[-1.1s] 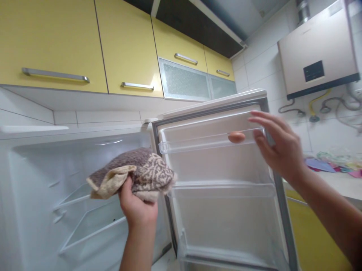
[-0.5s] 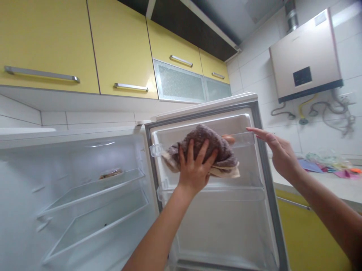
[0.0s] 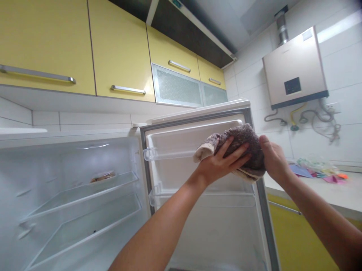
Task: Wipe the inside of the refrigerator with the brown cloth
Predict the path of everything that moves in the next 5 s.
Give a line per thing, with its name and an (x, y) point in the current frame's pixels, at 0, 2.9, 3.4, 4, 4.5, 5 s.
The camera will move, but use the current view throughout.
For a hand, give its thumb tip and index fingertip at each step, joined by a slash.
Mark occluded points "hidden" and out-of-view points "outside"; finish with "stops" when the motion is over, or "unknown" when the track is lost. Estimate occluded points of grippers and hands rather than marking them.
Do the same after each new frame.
brown patterned cloth: (236, 149) (154, 138) (185, 137) (225, 134) (170, 144) (178, 142)
brown egg: (220, 145) (220, 145) (220, 145) (238, 142) (231, 142) (231, 142)
left hand: (231, 165)/(251, 157) (157, 141)/(152, 141) (190, 139)/(188, 139) (230, 135)/(233, 136) (175, 148)/(179, 144) (179, 144)/(183, 144)
right hand: (260, 137)/(250, 151) (251, 144)/(241, 137) (249, 144)/(240, 135) stops

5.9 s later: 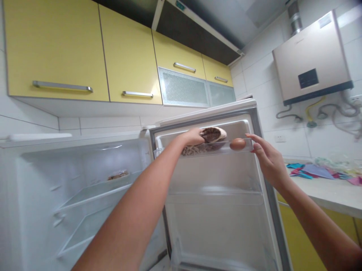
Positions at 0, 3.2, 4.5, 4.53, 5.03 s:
brown patterned cloth: (206, 141) outside outside outside (97, 252)
left hand: (203, 144)/(209, 141) outside (93, 253)/(95, 253) (88, 252)/(89, 251) (58, 232)/(55, 233)
right hand: (255, 145)/(246, 137) (120, 256)/(119, 259) (123, 237)/(123, 230) (125, 233)/(125, 228) (134, 202)/(137, 205)

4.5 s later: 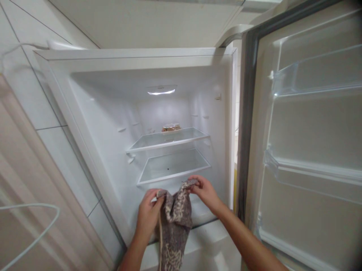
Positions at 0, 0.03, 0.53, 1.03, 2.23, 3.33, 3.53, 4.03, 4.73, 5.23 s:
brown patterned cloth: (176, 222) (174, 222) (169, 198) (179, 223) (157, 204) (165, 193) (172, 200) (179, 229) (166, 227) (177, 212)
left hand: (164, 195)/(164, 194) (159, 193)/(159, 191) (129, 170)/(127, 168) (169, 162)/(168, 166) unknown
right hand: (190, 188)/(187, 181) (191, 185)/(189, 179) (199, 156)/(202, 161) (181, 164)/(179, 158) (207, 153)/(204, 152) (203, 151)/(203, 154) (199, 150)/(201, 154) (171, 173)/(170, 177) (186, 194)/(187, 194) (193, 174)/(185, 166)

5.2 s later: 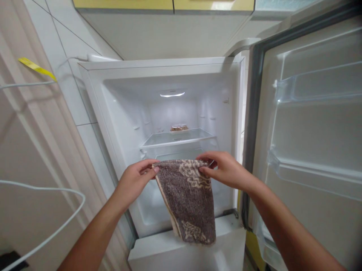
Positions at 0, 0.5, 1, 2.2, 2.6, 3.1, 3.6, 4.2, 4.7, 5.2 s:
brown patterned cloth: (188, 199) (186, 183) (190, 201) (186, 204) (187, 212) (208, 193) (170, 208) (205, 198) (208, 191) (198, 170)
left hand: (161, 167)/(161, 162) (167, 161)/(169, 157) (177, 219)/(183, 215) (167, 191)/(171, 187) (166, 232)/(175, 225) (162, 226)/(164, 215) (152, 221)/(153, 214) (165, 220)/(166, 212) (167, 219)/(168, 207) (162, 222)/(167, 207)
right hand: (202, 168)/(195, 161) (196, 159)/(193, 158) (208, 212)/(201, 209) (200, 185)/(198, 184) (206, 220)/(198, 214) (199, 195)/(199, 190) (158, 216)/(163, 204) (195, 201)/(197, 192) (197, 195)/(201, 188) (192, 174)/(194, 169)

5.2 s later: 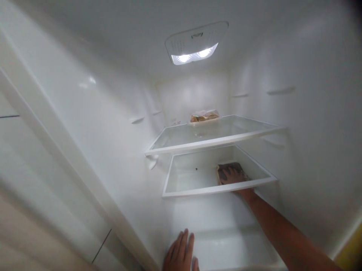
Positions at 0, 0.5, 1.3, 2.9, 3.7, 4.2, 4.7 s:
brown patterned cloth: (231, 174) (221, 189) (194, 232) (230, 174) (242, 223) (227, 249) hidden
left hand: (187, 257)/(192, 234) (190, 257)/(192, 237) (184, 263)/(184, 239) (183, 255)/(191, 234) stops

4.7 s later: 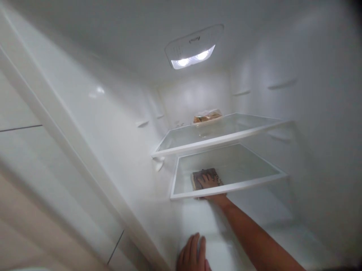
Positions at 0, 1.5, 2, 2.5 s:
brown patterned cloth: hidden (199, 184) (198, 190) (198, 197)

